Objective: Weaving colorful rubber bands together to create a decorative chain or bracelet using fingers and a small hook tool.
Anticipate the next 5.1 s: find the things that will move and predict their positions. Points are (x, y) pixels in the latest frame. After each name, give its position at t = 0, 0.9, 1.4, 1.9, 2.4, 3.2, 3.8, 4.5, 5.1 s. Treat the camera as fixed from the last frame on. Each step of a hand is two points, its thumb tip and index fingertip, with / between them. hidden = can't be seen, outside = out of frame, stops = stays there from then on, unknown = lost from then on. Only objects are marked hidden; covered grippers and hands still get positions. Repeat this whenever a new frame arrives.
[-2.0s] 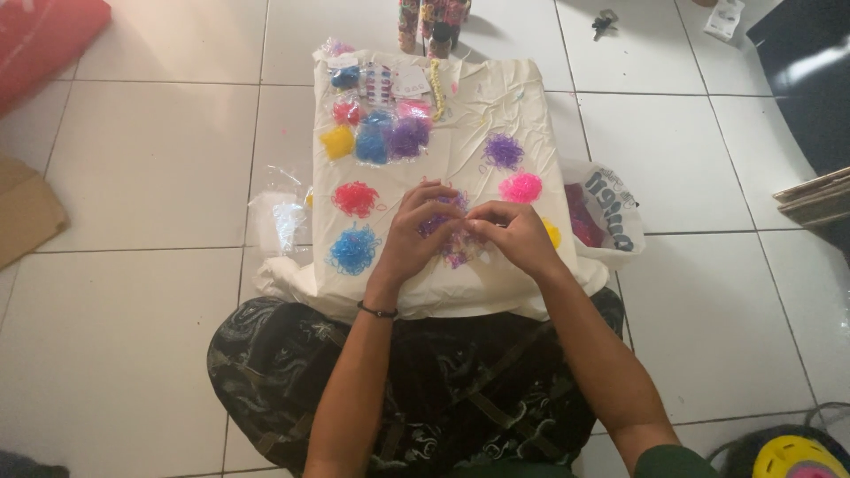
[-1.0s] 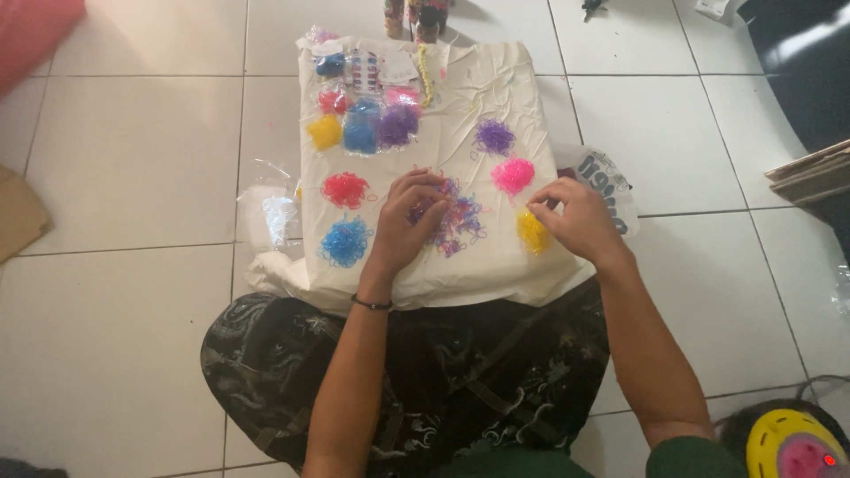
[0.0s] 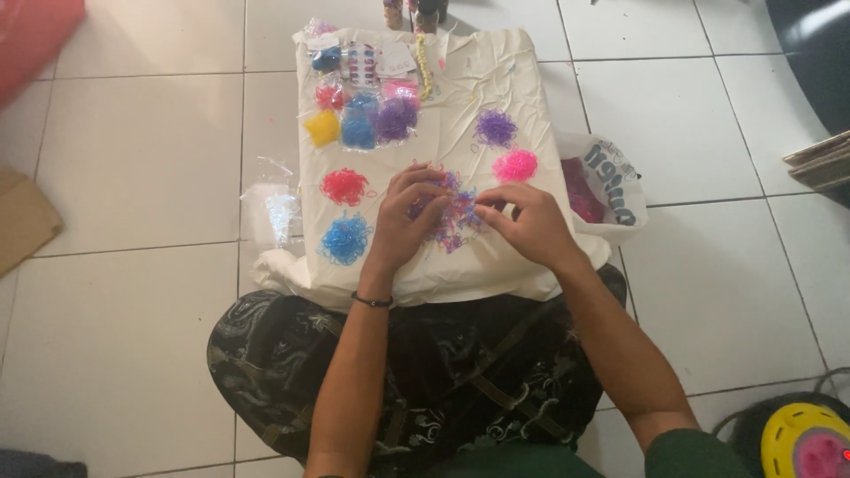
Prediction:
pile of mixed-color rubber bands: (449, 212) (449, 212) (424, 210) (440, 214) stops
left hand: (448, 198)/(450, 192) (386, 177)/(396, 163) (391, 179)/(396, 163) (413, 179)/(418, 171) (435, 184)/(432, 174) (439, 188)/(440, 184) (442, 191)/(438, 185) (434, 188)/(433, 184) (395, 177)/(414, 171)
right hand: (474, 210)/(474, 200) (454, 200)/(448, 194) (417, 199)/(418, 195) (441, 177)/(436, 172) (445, 173)/(440, 169) (445, 189)/(442, 173) (461, 191)/(457, 177) (547, 206)/(541, 199) (527, 198)/(522, 190)

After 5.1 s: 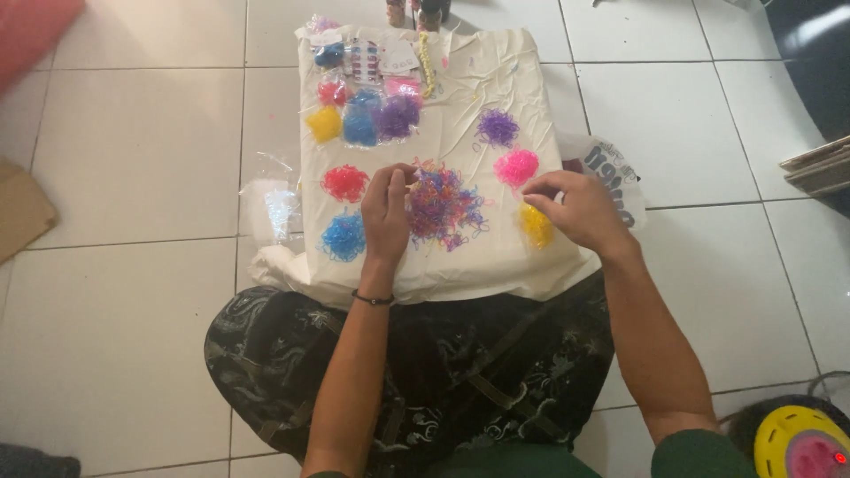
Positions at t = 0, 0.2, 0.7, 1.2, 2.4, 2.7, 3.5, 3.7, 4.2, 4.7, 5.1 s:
left hand: (395, 173)/(414, 168) (393, 174)/(411, 168) (389, 174)/(415, 171) (391, 173)/(414, 170) (386, 174)/(411, 171) (388, 174)/(412, 171) (420, 185)/(422, 178) (434, 208)/(430, 205) (425, 205)/(423, 198) (420, 206)/(420, 203) (438, 203)/(438, 201)
right hand: (526, 197)/(521, 188) (516, 191)/(512, 181) (549, 209)/(540, 201) (550, 208)/(542, 197) (532, 146)/(530, 146) (538, 150)/(535, 149) (472, 191)/(468, 198) (473, 191)/(468, 199) (472, 192)/(469, 201) (473, 193)/(467, 201) (451, 210)/(452, 197)

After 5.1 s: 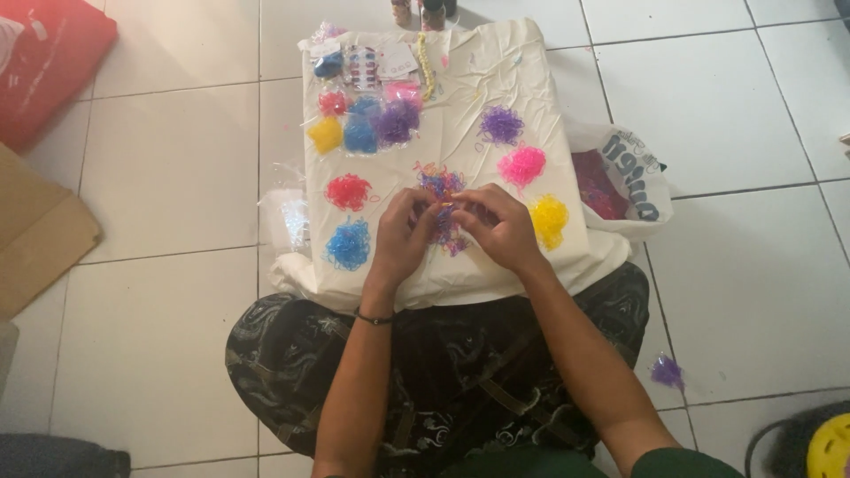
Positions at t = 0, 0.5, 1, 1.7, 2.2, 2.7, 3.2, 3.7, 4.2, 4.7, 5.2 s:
small yellow rubber band: (445, 204) (442, 204) (444, 203) (447, 204) (441, 203) (446, 207) (447, 211) (449, 207) (548, 206) hidden hidden
left hand: (438, 206)/(438, 204) (438, 207)/(439, 203) (429, 205)/(435, 194) (444, 212)/(440, 201) (435, 205)/(435, 201) (443, 210)/(441, 203) (440, 209)/(441, 206) (443, 209)/(444, 201) (427, 202)/(431, 196) (422, 201)/(427, 194) (452, 213)/(435, 180)
right hand: (451, 214)/(453, 199) (444, 210)/(443, 205) (453, 202)/(454, 199) (452, 203)/(454, 201) (452, 206)/(453, 201) (448, 214)/(446, 209) (449, 216)/(449, 210) (451, 213)/(452, 208) (551, 204)/(550, 204) (564, 203)/(562, 201) (492, 219)/(492, 197)

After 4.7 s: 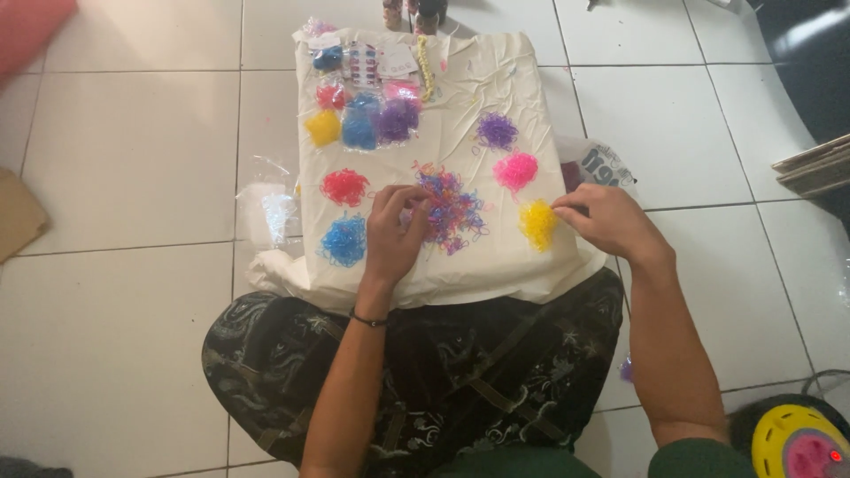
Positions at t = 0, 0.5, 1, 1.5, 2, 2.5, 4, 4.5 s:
left hand: (425, 200)/(429, 194) (454, 214)/(440, 180) (388, 198)/(402, 178) (400, 198)/(406, 184) (404, 201)/(407, 189) (400, 199)/(402, 189) (433, 214)/(431, 212) (435, 212)/(434, 209)
right hand: (556, 208)/(552, 207) (490, 221)/(490, 200) (413, 237)/(407, 215) (418, 232)/(415, 220) (420, 235)/(419, 217) (428, 226)/(427, 214) (447, 211)/(450, 213) (436, 219)/(437, 202)

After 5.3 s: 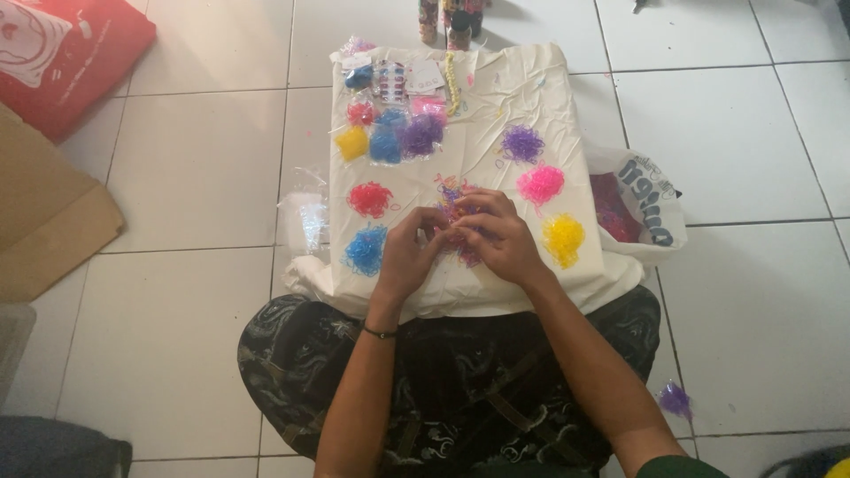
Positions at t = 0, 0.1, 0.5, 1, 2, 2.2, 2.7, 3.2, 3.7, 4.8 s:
left hand: (455, 230)/(448, 219) (456, 232)/(448, 223) (461, 235)/(455, 226) (448, 224)/(449, 216) (441, 220)/(442, 216) (441, 220)/(442, 216) (439, 219)/(441, 216) stops
right hand: (458, 229)/(455, 228) (458, 230)/(455, 230) (460, 227)/(460, 229) (471, 217)/(471, 218) (581, 222)/(581, 220) (562, 242)/(564, 213) (543, 230)/(537, 214) (462, 250)/(456, 242) (461, 245)/(466, 204) (470, 199)/(468, 182)

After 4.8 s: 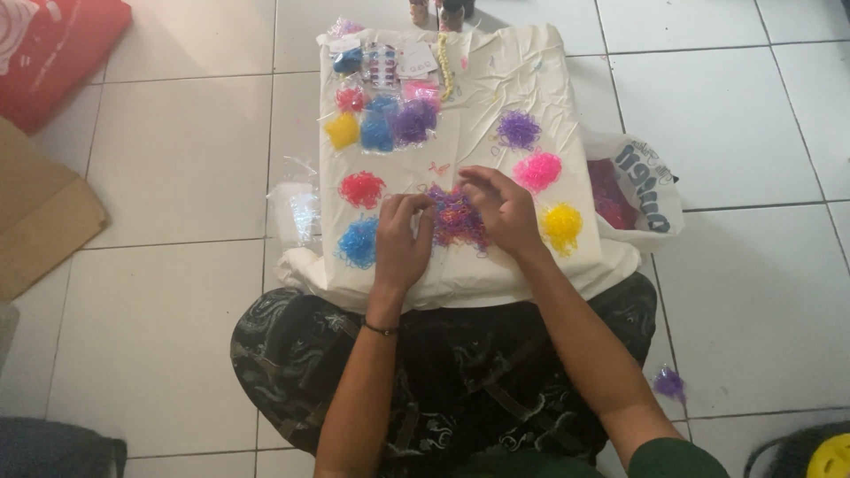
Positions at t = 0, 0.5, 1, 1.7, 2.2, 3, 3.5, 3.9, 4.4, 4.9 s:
left hand: (427, 209)/(433, 202) (429, 170)/(431, 161) (430, 175)/(430, 172) (451, 193)/(450, 186) (440, 186)/(441, 178) (439, 170)/(437, 168) (422, 177)/(423, 171) (432, 186)/(435, 183) (423, 187)/(427, 181) (470, 197)/(474, 197)
right hand: (465, 188)/(462, 171) (490, 175)/(479, 169) (490, 178)/(479, 172) (460, 193)/(460, 191) (476, 182)/(475, 184) (547, 168)/(551, 160) (521, 172)/(524, 158) (518, 174)/(516, 162) (514, 174)/(514, 165) (629, 235)/(628, 221)

